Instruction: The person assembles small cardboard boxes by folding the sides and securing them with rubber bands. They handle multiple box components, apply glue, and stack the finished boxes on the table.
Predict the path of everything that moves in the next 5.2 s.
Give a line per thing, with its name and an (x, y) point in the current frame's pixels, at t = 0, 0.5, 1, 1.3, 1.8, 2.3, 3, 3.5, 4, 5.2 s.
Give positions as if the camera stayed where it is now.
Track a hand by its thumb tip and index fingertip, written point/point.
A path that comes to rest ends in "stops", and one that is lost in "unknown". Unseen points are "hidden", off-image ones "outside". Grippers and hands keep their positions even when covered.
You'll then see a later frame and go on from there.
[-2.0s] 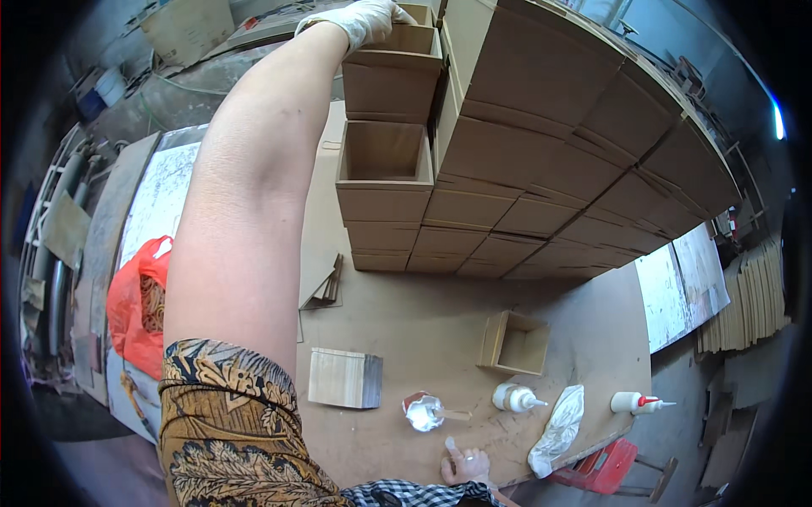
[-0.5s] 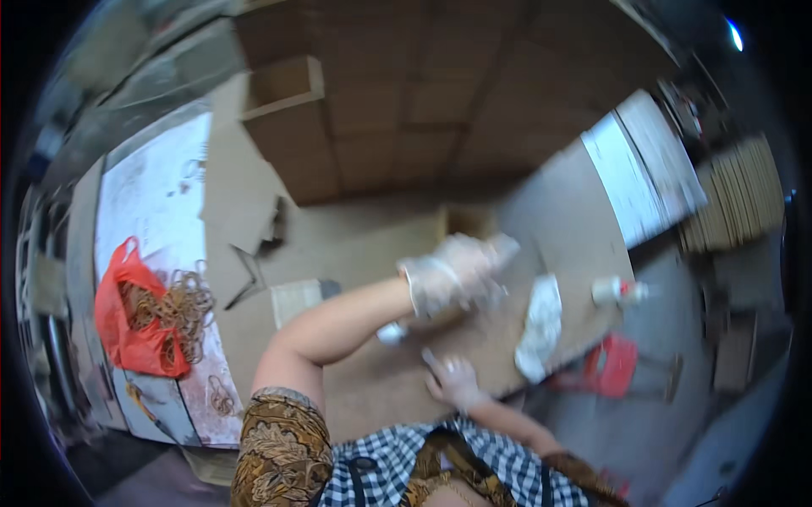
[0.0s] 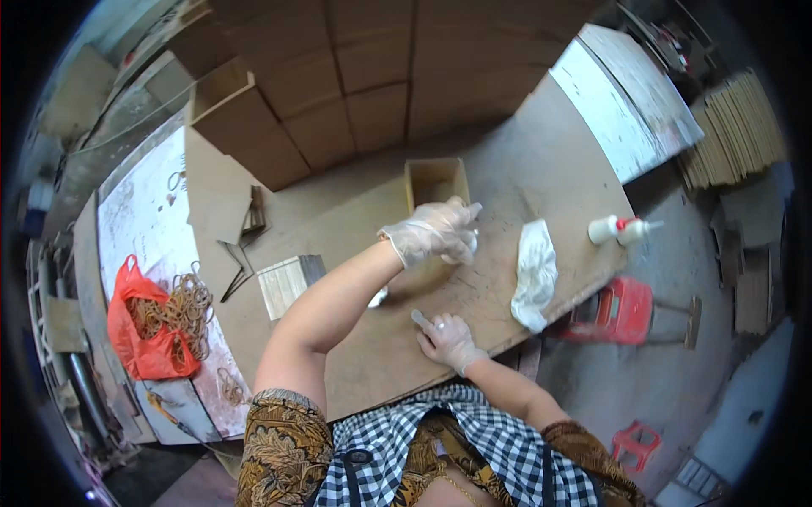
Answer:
open wooden box: (435, 188) (419, 180) (146, 96) (205, 57) (216, 49) (215, 52) (219, 72) hidden hidden hidden
left hand: (469, 252)/(476, 210) (406, 212)/(412, 202) (139, 123)/(148, 93) (186, 81)/(202, 54) (187, 70)/(206, 36) (196, 66)/(205, 41) (214, 91)/(201, 58) (291, 359)/(290, 345) (295, 312)/(276, 258) (295, 312)/(287, 246)
right hand: (422, 337)/(417, 313) (429, 334)/(423, 312) (431, 336)/(424, 313) (430, 337)/(423, 314) (432, 337)/(422, 312) (432, 336)/(422, 312) (428, 336)/(421, 314) (428, 319)/(426, 305) (435, 314)/(435, 300) (331, 339)/(317, 307)

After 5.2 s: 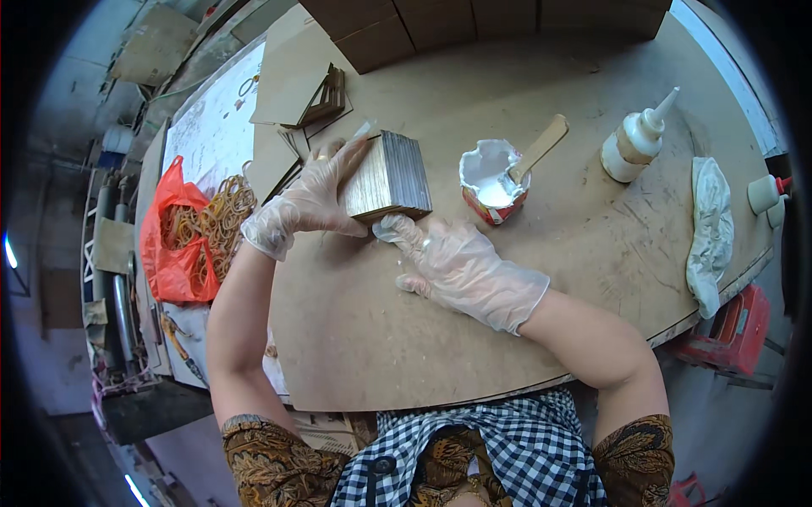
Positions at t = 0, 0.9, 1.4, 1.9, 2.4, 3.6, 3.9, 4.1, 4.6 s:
grooved light wooden panel: (367, 180) (333, 199) (394, 431) (421, 460) (442, 323) (382, 445) (380, 426) (370, 416) (367, 398)
grooved light wooden panel: hidden hidden (433, 390) (466, 426) hidden (440, 334) stops
grooved light wooden panel: hidden hidden hidden hidden hidden (440, 386) (441, 370) (433, 362) (430, 348)
left hand: (363, 231)/(365, 132) (350, 261)/(316, 141) (447, 469)/(359, 344) (466, 481)/(401, 388) (459, 356)/(416, 252) (428, 476)/(362, 377) (422, 462)/(369, 361) (411, 456)/(361, 346) (400, 440)/(362, 327)
right hand: (410, 282)/(397, 229) (411, 280)/(394, 224) (423, 470)/(423, 311) (451, 481)/(467, 373) (529, 401)/(588, 285) (407, 485)/(399, 351) (403, 472)/(395, 334) (395, 465)/(385, 320) (391, 450)/(383, 309)

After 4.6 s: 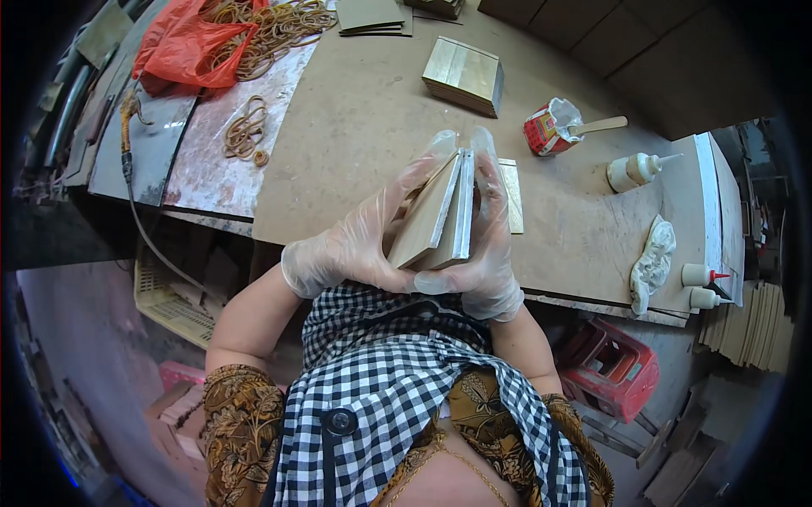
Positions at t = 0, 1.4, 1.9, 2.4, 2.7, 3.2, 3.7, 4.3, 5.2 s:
grooved light wooden panel: (424, 214) (403, 151) (402, 171) (371, 111) (370, 83) (313, 137) (306, 178) stops
grooved light wooden panel: (464, 210) (395, 176) stops
grooved light wooden panel: hidden (432, 152) (429, 175) (399, 112) (393, 108) (365, 98) stops
left hand: (419, 287)/(431, 155) (391, 199)/(426, 92) (380, 210)/(430, 119) (354, 155)/(387, 60) (362, 129)/(380, 40) (307, 208)/(330, 92) (297, 160)/(284, 84) (355, 53)/outside (355, 35)/outside
right hand: (427, 285)/(473, 144) (499, 238)/(551, 189) (500, 238)/(546, 188) (501, 232)/(541, 185) (501, 231)/(537, 185) (501, 230)/(530, 184) (503, 230)/(533, 188) (512, 234)/(537, 196) (504, 239)/(526, 202)

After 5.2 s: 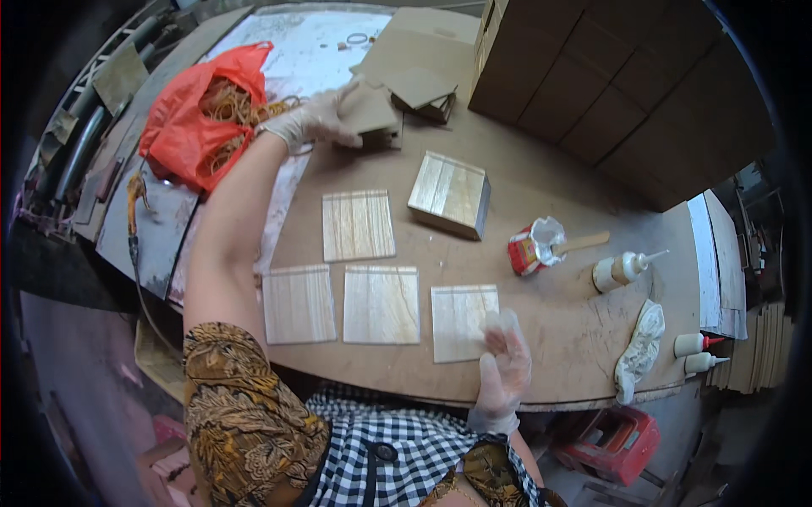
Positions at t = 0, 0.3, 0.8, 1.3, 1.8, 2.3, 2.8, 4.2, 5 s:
square brown base board: (365, 109) (448, 253) (425, 262) (393, 254) (392, 256) (398, 264) (384, 251) stops
left hand: (352, 142)/(352, 83) (409, 281)/(436, 201) (269, 280)/(266, 252) (287, 327)/(267, 308) (286, 329)/(271, 306) (298, 331)/(259, 309) (302, 328)/(257, 307) (310, 331)/(264, 307) (370, 341)/(365, 302)
right hand: (483, 361)/(507, 326) (486, 334)/(543, 300) (431, 273)/(432, 255) (401, 265)/(400, 248) (402, 268)/(399, 251) (411, 273)/(407, 268) (391, 261)/(390, 242) (391, 267)/(384, 245) (391, 270)/(384, 250)

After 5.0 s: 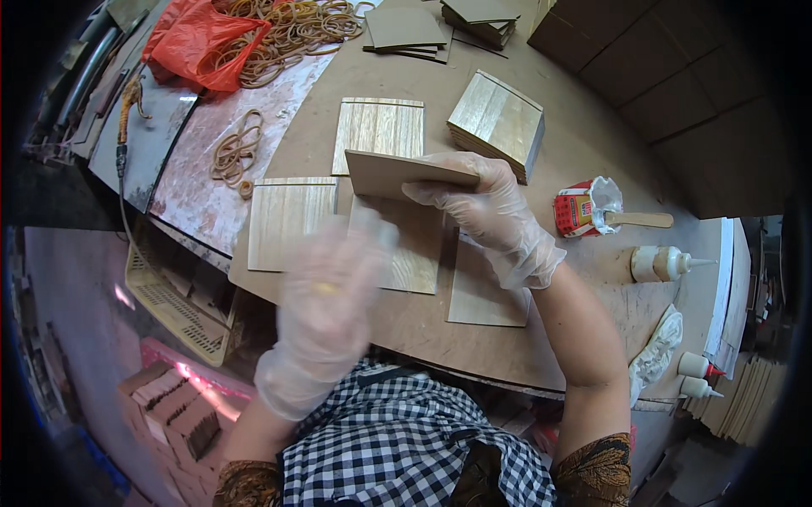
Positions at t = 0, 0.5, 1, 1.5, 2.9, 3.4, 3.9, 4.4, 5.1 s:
grooved light wooden panel: (378, 132) (378, 132) (378, 132) (378, 132) (378, 132) (378, 132) (378, 132) (377, 131) (393, 114)
left hand: (370, 283)/(371, 232) (411, 293)/(426, 248) (420, 291)/(429, 250) (410, 294)/(430, 254) (418, 294)/(432, 255) (420, 296)/(432, 254) (419, 296)/(431, 256) (337, 154)/(341, 114) (281, 202)/(267, 193)
right hand: (410, 196)/(405, 171) (409, 182)/(408, 164) (397, 184)/(395, 164) (417, 186)/(415, 166) (415, 185)/(415, 164) (420, 187)/(420, 166) (421, 188)/(420, 169) (419, 193)/(416, 174) (414, 188)/(412, 167)

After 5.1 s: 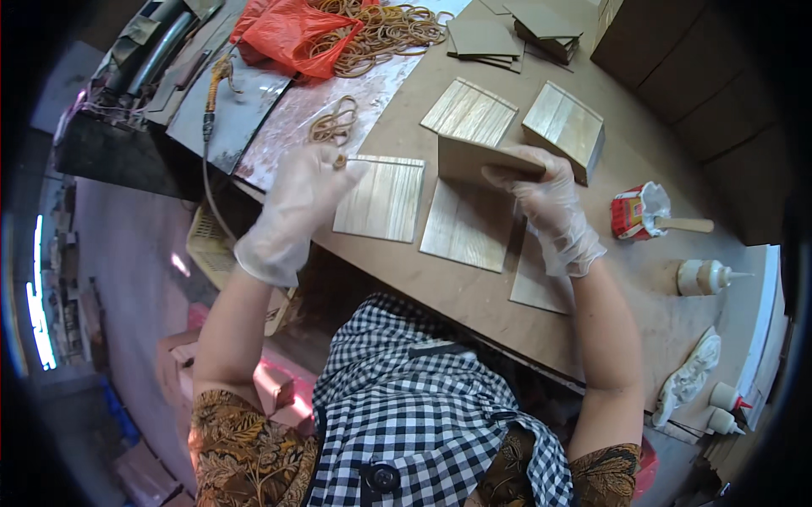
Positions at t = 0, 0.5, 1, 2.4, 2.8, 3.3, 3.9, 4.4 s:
grooved light wooden panel: (379, 198) (379, 198) (375, 201) (398, 194) (401, 190) (424, 201) stops
square brown base board: (485, 162) (472, 157) (462, 157) (472, 158) (475, 159) (467, 157) stops
left hand: (365, 179)/(350, 172) (383, 217)/(347, 183) (339, 244)/(356, 146) (399, 179)/(403, 149) (397, 173)/(404, 143) (424, 177)/(422, 167) (420, 186)/(444, 150) (422, 188)/(445, 150)
right hand: (487, 176)/(486, 158) (474, 162)/(471, 143) (468, 161)/(467, 142) (476, 165)/(476, 146) (475, 167)/(476, 145) (470, 164)/(471, 143) stops

